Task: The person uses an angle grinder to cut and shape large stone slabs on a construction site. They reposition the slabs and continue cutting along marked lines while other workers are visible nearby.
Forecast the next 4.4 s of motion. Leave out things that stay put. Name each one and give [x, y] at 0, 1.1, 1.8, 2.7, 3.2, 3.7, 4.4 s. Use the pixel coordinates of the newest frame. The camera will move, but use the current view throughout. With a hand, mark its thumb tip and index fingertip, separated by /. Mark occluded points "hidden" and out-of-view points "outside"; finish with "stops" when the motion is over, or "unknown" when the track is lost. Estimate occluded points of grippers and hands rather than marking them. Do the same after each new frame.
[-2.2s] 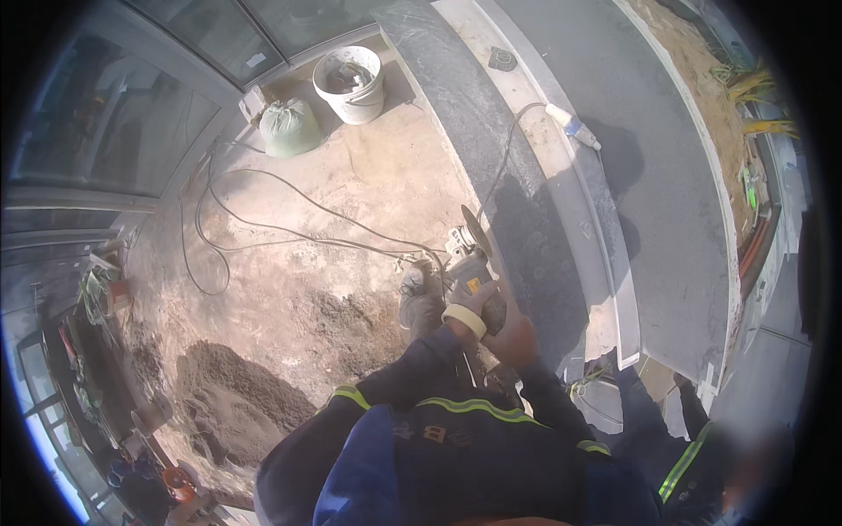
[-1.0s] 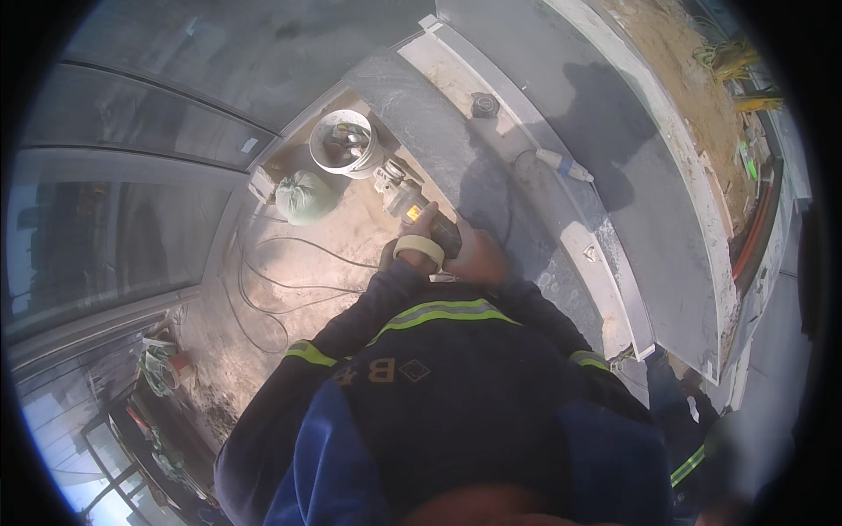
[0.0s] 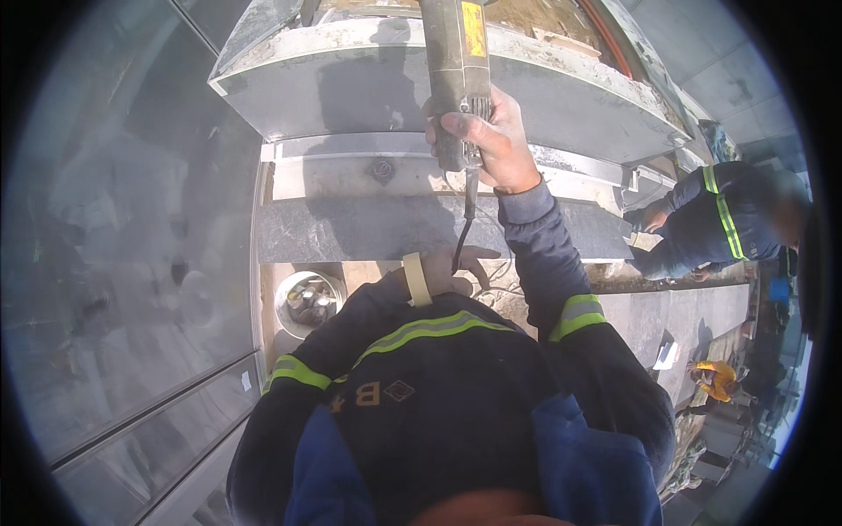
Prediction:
corded angle grinder with yellow label: [457, 46] [577, 36] [453, 23] hidden hidden [450, 38] [450, 38]
long dark grey stone slab: [441, 227] [441, 227] [441, 227] [441, 227] [443, 240] [458, 244] [454, 246]
left hand: [473, 281]/[482, 257] outside [282, 266]/[266, 258] [305, 271]/[304, 270] [322, 260]/[339, 272] [333, 258]/[350, 275] [329, 266]/[347, 280]
right hand: [451, 123]/[445, 96] [530, 51]/[542, 48] [482, 28]/[484, 6] [491, 33]/[495, 20] [464, 207]/[465, 187] [456, 211]/[468, 206] [451, 209]/[454, 207]

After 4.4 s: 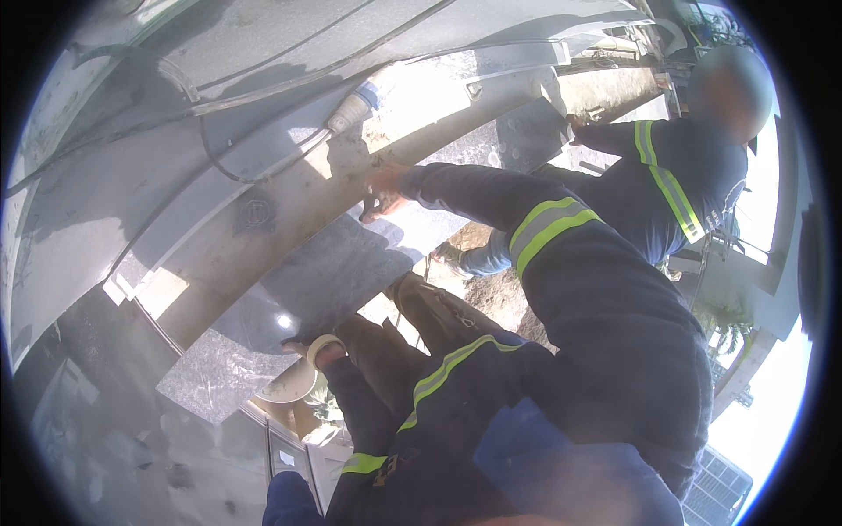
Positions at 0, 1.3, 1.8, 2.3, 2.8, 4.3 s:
long dark grey stone slab: [382, 237] [497, 242] [493, 361] [587, 199] [597, 213] [452, 216]
left hand: [280, 347]/[299, 332] [146, 383]/[156, 358] [205, 298]/[247, 255] [375, 268]/[321, 179] [607, 300]/[440, 109] [399, 222]/[374, 236]
right hand: [364, 220]/[363, 208] [471, 204]/[473, 168] [448, 257]/[474, 240] [564, 247]/[536, 247] [597, 238]/[588, 212] [551, 217]/[540, 206]

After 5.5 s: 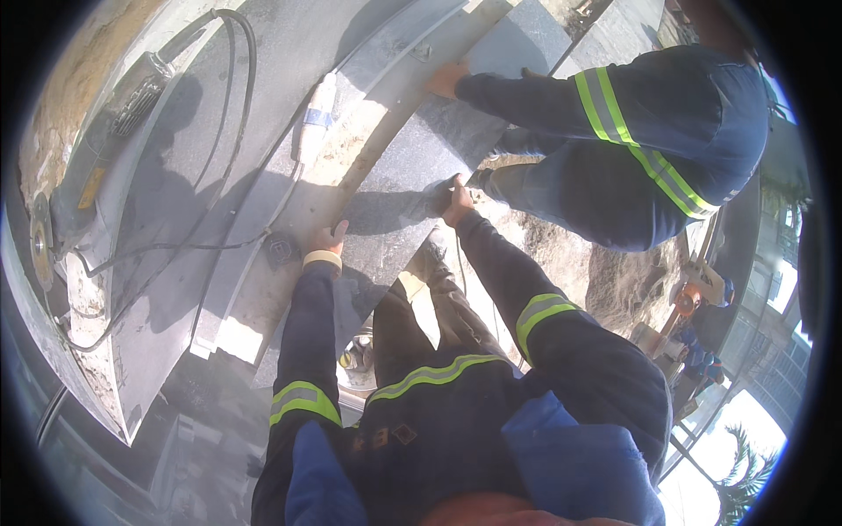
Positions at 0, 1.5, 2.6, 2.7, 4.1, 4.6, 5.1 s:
corded angle grinder with yellow label: [95, 158] [81, 180] [596, 142] [598, 146] [619, 58] [606, 71] [586, 46]
long dark grey stone slab: [408, 178] [501, 83] stops
left hand: [349, 219]/[336, 234] [348, 270]/[341, 272] [371, 233]/[379, 234] [371, 238]/[378, 238] [562, 18]/[570, 27] [555, 32]/[560, 40] [577, 51]/[566, 62]
right hand: [460, 173]/[446, 181] [136, 157]/[115, 111] [579, 216]/[556, 175] [583, 218]/[560, 179] [618, 106]/[617, 91] [608, 115]/[606, 105] [582, 85]/[586, 85]

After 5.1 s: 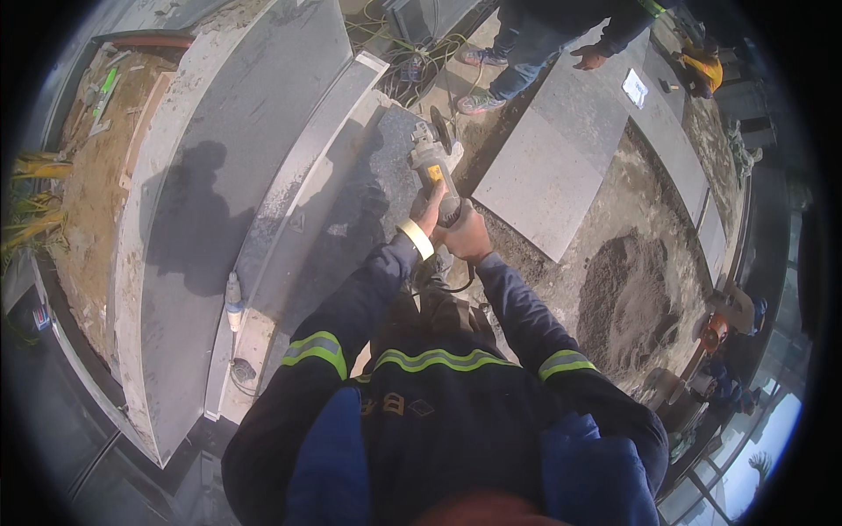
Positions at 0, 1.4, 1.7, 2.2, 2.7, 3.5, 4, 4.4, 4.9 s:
corded angle grinder with yellow label: [435, 174] [384, 127] [386, 126] [382, 129] [382, 130] [391, 134] [393, 137] [397, 143] [398, 153]
left hand: [434, 178]/[441, 182] [384, 128]/[380, 135] [384, 129]/[378, 137] [383, 128]/[383, 136] [385, 130]/[381, 137] [394, 139]/[390, 148] [397, 142]/[389, 155] [399, 148]/[390, 160] [402, 160]/[392, 170]
right hand: [435, 229]/[457, 214] [378, 165]/[403, 161] [377, 164]/[403, 160] [374, 167]/[399, 161] [375, 167]/[399, 163] [379, 174]/[406, 170] [379, 177]/[408, 172] [382, 184]/[410, 178] [384, 196]/[411, 190]

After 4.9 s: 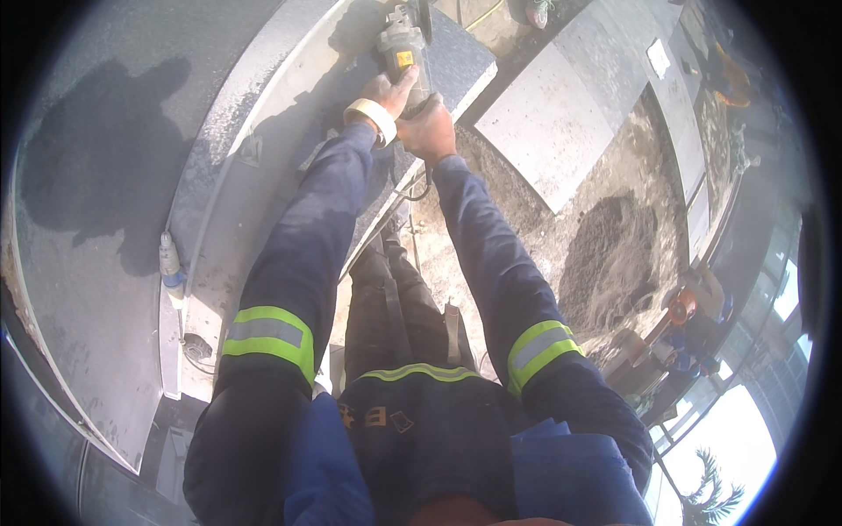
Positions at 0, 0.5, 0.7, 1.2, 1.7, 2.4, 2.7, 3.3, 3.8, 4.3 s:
corded angle grinder with yellow label: [408, 60] [411, 77] [412, 85] [416, 106] [417, 125] [420, 142] [421, 150] [423, 163] [439, 180] [411, 24]
left hand: [413, 70]/[391, 83] [415, 88]/[396, 101] [416, 96]/[396, 108] [422, 117]/[408, 123] [424, 137]/[411, 139] [424, 160]/[409, 157] [428, 165]/[414, 161] [426, 179]/[412, 175] [443, 195]/[429, 188] [409, 27]/[399, 31]
right hand: [385, 117]/[422, 112] [388, 134]/[426, 128] [390, 142]/[428, 136] [396, 162]/[432, 154] [398, 181]/[435, 171] [403, 199]/[436, 185] [404, 205]/[435, 193] [407, 219]/[437, 205] [421, 237]/[450, 225] [400, 85]/[425, 79]

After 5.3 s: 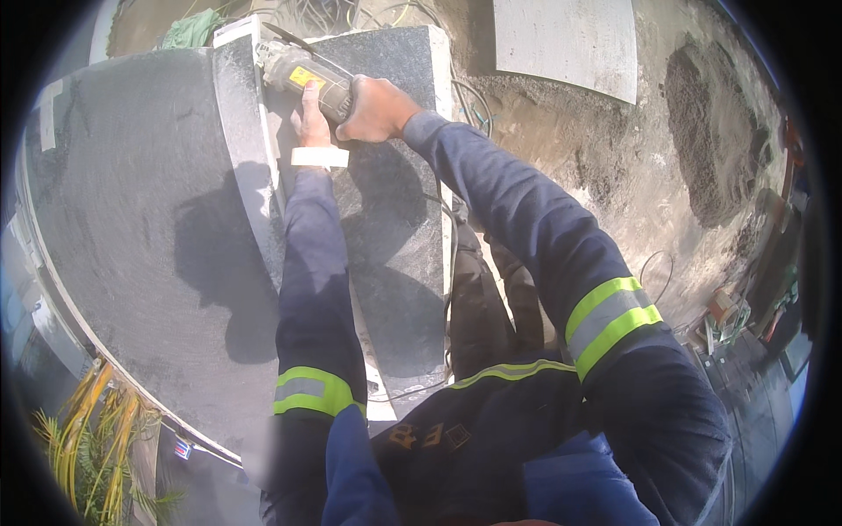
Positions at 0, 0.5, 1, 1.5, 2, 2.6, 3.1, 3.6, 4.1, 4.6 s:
corded angle grinder with yellow label: [311, 78] [321, 90] [315, 81] [314, 81] [327, 87] [332, 90] [339, 95] [346, 100] [340, 96] [336, 88]
left hand: [308, 83]/[307, 85] [372, 191]/[309, 153] [371, 193]/[311, 152] [371, 190]/[310, 152] [371, 191]/[311, 151] stops
right hand: [342, 132]/[359, 101] [355, 145]/[370, 110] [344, 137]/[358, 107] [343, 137]/[357, 107] [357, 143]/[371, 111] [363, 146]/[376, 113] [371, 152]/[387, 123] [377, 157]/[392, 125] [372, 151]/[387, 122] [367, 148]/[381, 120]

